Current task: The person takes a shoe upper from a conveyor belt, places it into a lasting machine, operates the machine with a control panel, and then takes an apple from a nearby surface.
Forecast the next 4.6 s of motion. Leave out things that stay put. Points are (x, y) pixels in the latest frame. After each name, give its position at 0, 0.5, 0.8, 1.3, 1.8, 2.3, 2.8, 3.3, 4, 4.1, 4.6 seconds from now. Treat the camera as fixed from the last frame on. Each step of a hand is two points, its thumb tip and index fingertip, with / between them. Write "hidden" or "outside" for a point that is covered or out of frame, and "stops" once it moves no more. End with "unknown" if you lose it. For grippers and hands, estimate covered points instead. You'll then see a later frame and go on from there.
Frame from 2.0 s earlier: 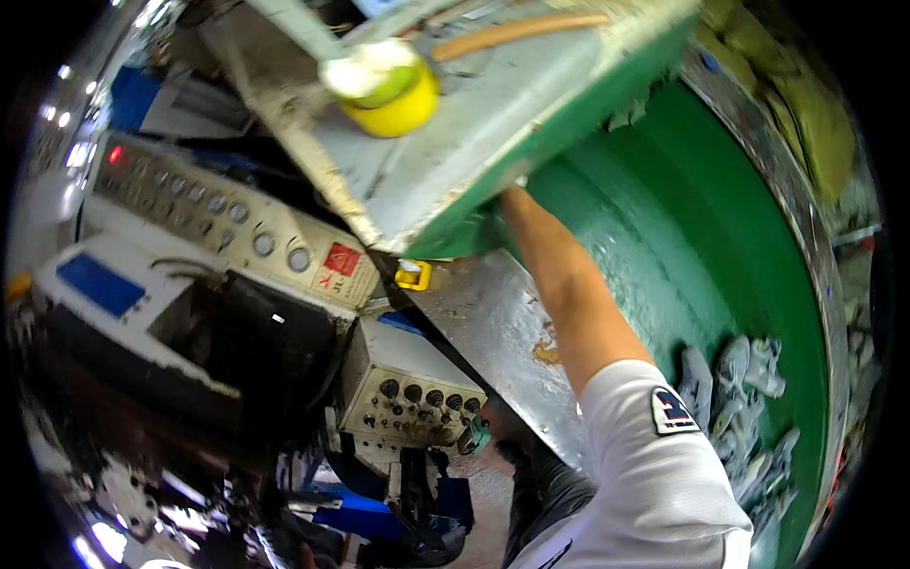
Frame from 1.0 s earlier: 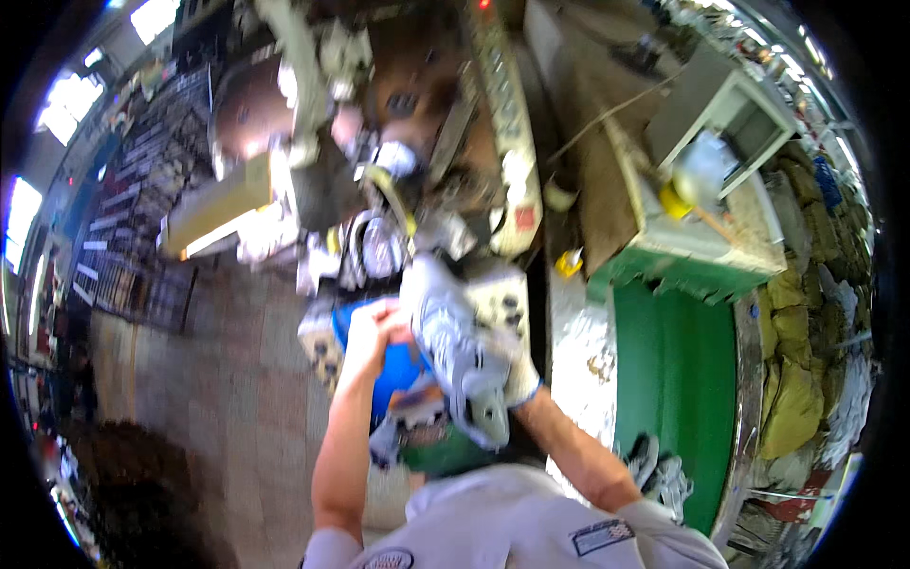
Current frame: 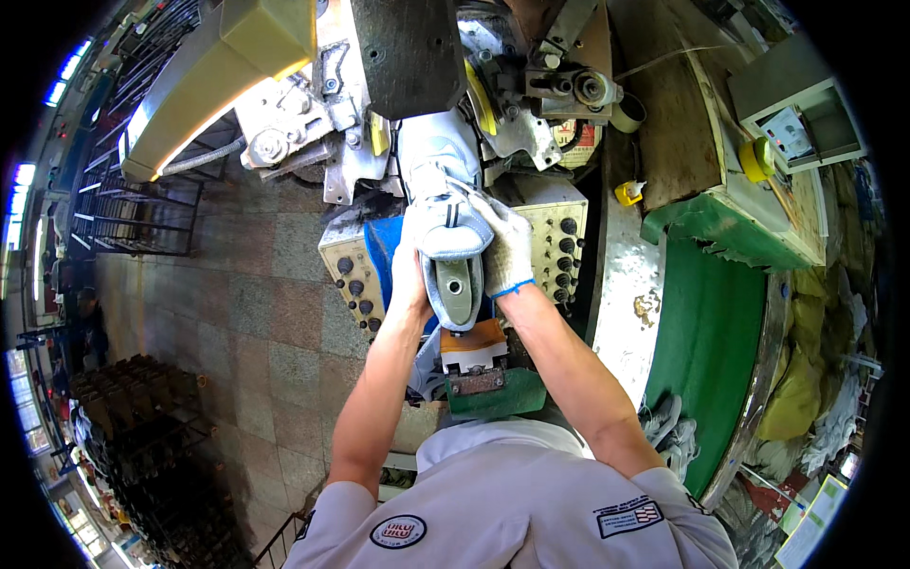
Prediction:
gray sneaker upper on a last: (427, 370) (427, 370) (427, 370) (437, 364) (392, 369) (671, 442) (751, 416) (742, 424) (723, 419) (720, 419) (680, 407)
left hand: (411, 218)/(436, 205) (420, 223)/(439, 213) (426, 225)/(447, 214) (454, 346)/(441, 337) (417, 383)/(380, 360) (539, 328)/(536, 305) (704, 336)/(690, 346) (713, 373)/(696, 378) (702, 398)/(691, 389) (701, 393)/(689, 384) (497, 302)/(493, 293)
right hand: (475, 200)/(464, 192) (465, 226)/(462, 204) (466, 226)/(464, 205) (607, 289)/(592, 272) (567, 318)/(569, 290) (646, 365)/(604, 310) (717, 388)/(702, 342) (720, 408)/(704, 350) (692, 406)/(693, 356) (694, 400)/(691, 352) (681, 361)/(684, 364)

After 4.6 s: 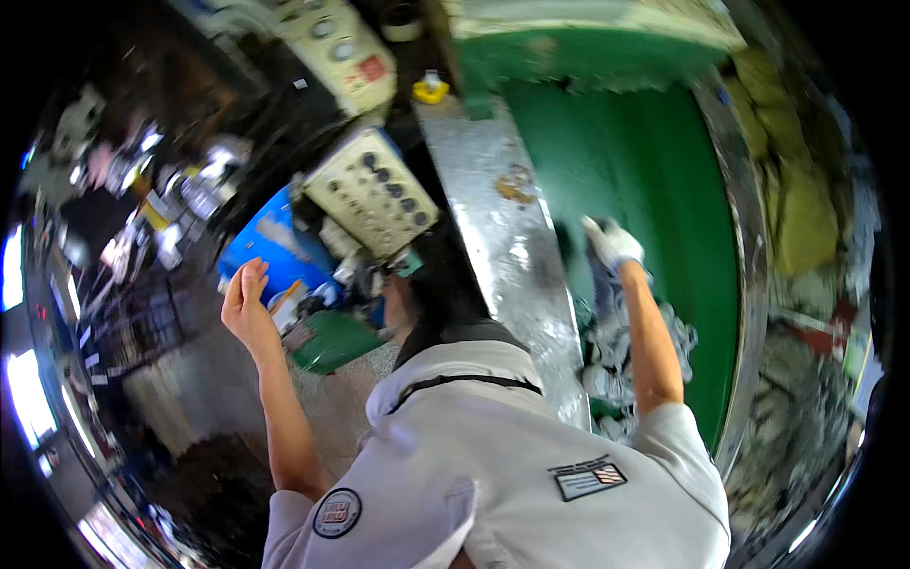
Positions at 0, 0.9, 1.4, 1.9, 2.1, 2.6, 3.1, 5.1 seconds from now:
gray sneaker upper on a last: hidden (304, 291) (223, 273) (549, 272) (622, 315) (655, 329) stops
gray sneaker upper on a last: (604, 277) hidden hidden (622, 328) stops
left hand: (254, 267)/(261, 260) (308, 286)/(298, 283) (244, 272)/(220, 212) (478, 227)/(467, 225) (408, 217)/(405, 212) (336, 274)/(323, 264) (341, 298)/(328, 296) (357, 473)/(366, 472)
right hand: (585, 221)/(605, 225) (476, 255)/(488, 227) (214, 292)/(182, 183) (572, 229)/(578, 210) (657, 273)/(659, 273) (643, 285)/(657, 283) (279, 317)/(271, 284) (299, 375)/(299, 363)

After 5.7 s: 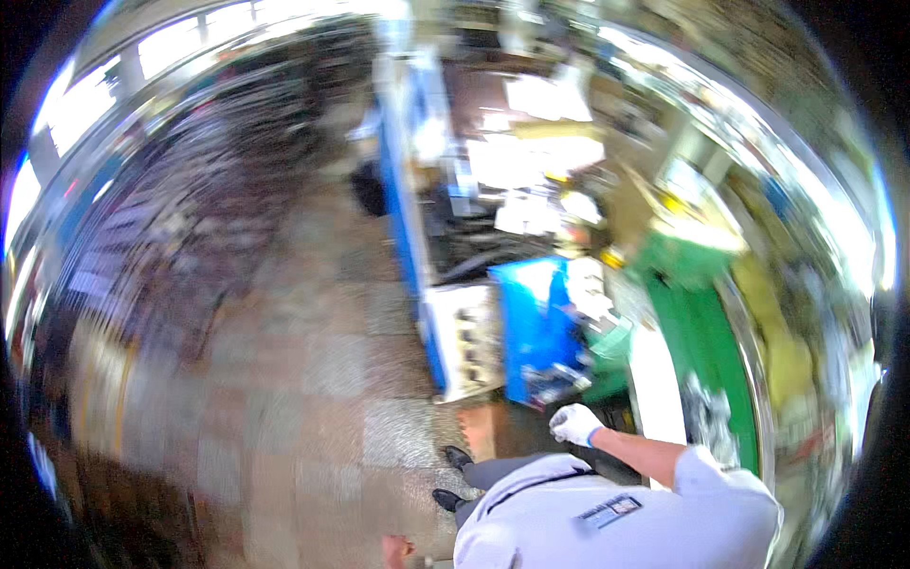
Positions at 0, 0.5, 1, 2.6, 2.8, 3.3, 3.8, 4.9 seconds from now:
partly eaten green apple: (678, 202) (678, 202) (678, 202) (726, 260) (741, 300) (754, 330) (774, 378) (688, 231)
left hand: (408, 536)/(410, 542) (495, 373)/(494, 379) (673, 274)/(654, 246) (733, 271)/(727, 236) (744, 315)/(745, 274) (697, 313)/(695, 292) (603, 319)/(595, 302) (606, 323)/(600, 307)
right hand: (553, 431)/(553, 432) (587, 465)/(584, 464) (664, 447)/(660, 448) (729, 331)/(735, 330) (745, 307)/(745, 302) (769, 335)/(751, 311) (776, 337)/(758, 320) (716, 235)/(684, 217)

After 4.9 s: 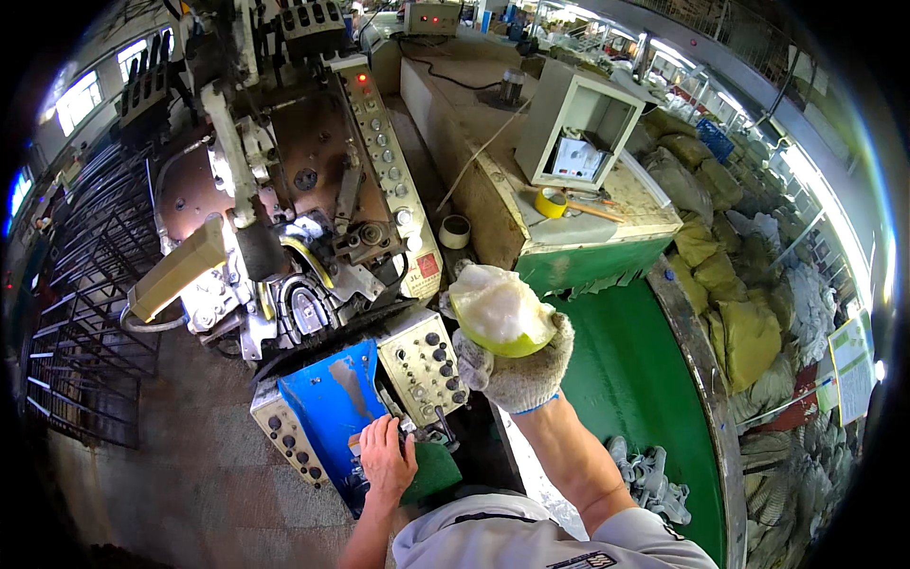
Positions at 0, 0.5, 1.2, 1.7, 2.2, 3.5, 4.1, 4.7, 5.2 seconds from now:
partly eaten green apple: (502, 310) (517, 320) (503, 351) (420, 389) (374, 431) (415, 465) (500, 428) (501, 427) (478, 448)
left hand: (411, 439)/(396, 422) (405, 437)/(390, 418) (409, 432)/(390, 415) (420, 423)/(401, 408) (434, 418)/(420, 403) (404, 441)/(397, 424) (397, 438)/(394, 419) stops
right hand: (567, 311)/(486, 287) (534, 355)/(501, 297) (533, 357)/(493, 314) (447, 358)/(411, 360) (410, 408)/(377, 396) (444, 498)/(435, 410) (525, 449)/(480, 408) (532, 454)/(483, 403) (513, 432)/(461, 416)

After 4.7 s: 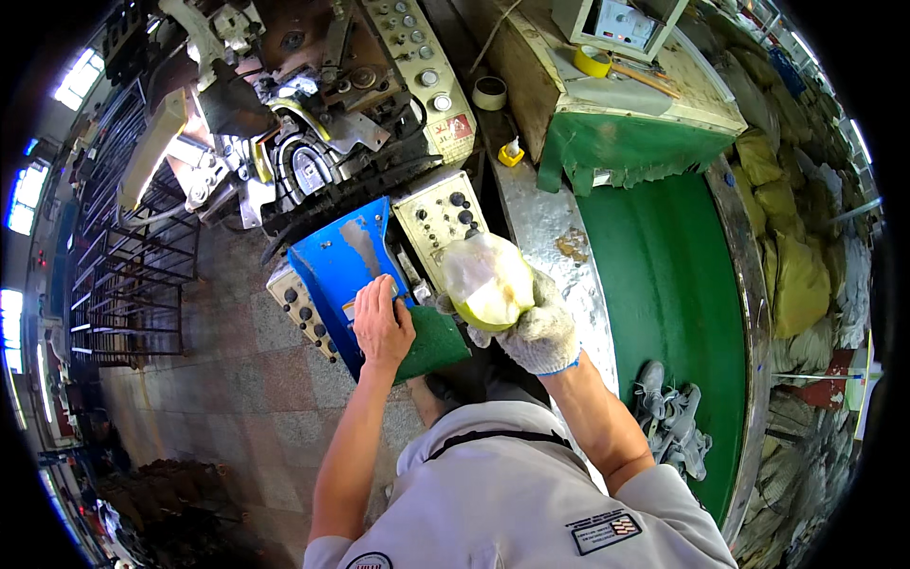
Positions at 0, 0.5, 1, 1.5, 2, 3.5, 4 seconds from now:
partly eaten green apple: (486, 282) (463, 304) (436, 348) (545, 520) (570, 484) (534, 276) (464, 238)
left hand: (397, 300)/(390, 276) (399, 301)/(390, 278) (401, 303)/(390, 280) (401, 303)/(390, 280) (404, 302)/(393, 279) (419, 301)/(399, 276) (416, 294)/(399, 272)
right hand: (526, 326)/(477, 254) (506, 293)/(451, 269) (456, 351)/(426, 304) (577, 449)/(531, 360) (586, 425)/(552, 335) (575, 278)/(527, 242) (508, 206)/(443, 201)

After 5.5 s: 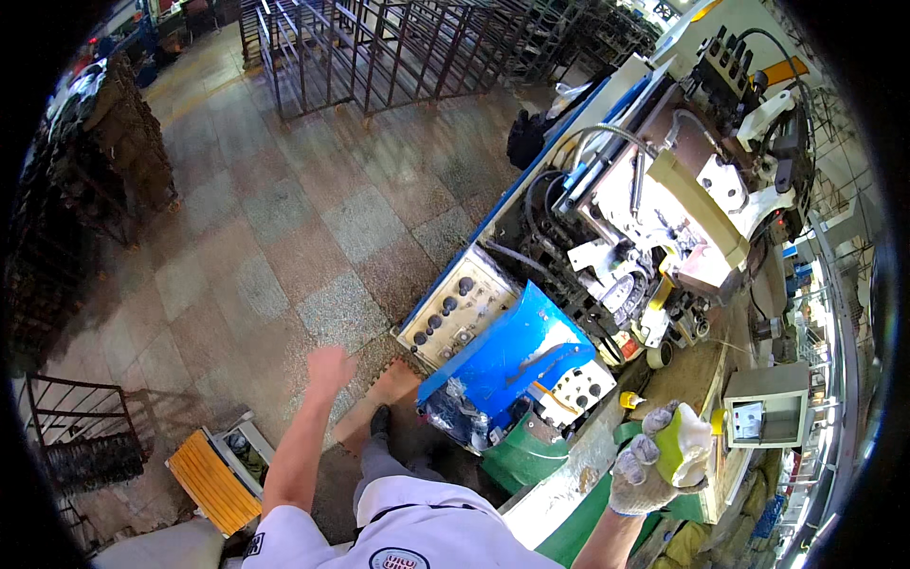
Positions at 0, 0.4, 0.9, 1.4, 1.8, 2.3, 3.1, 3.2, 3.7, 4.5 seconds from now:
partly eaten green apple: (682, 445) (671, 446) (639, 446) (651, 473) (661, 481) (667, 531) (689, 525) (691, 495) (674, 493) hidden
left hand: (339, 355)/(339, 351) (317, 439)/(318, 445) (553, 401)/(557, 381) (561, 430)/(571, 403) (558, 417)/(567, 400) stops
right hand: (703, 475)/(679, 405) (690, 469)/(663, 412) (643, 490)/(645, 416) (675, 506)/(649, 445) (663, 487)/(657, 459) (651, 531)/(653, 513) (695, 524)/(688, 500) (695, 506)/(689, 481) (686, 491)/(676, 472) (685, 537)/(674, 507)

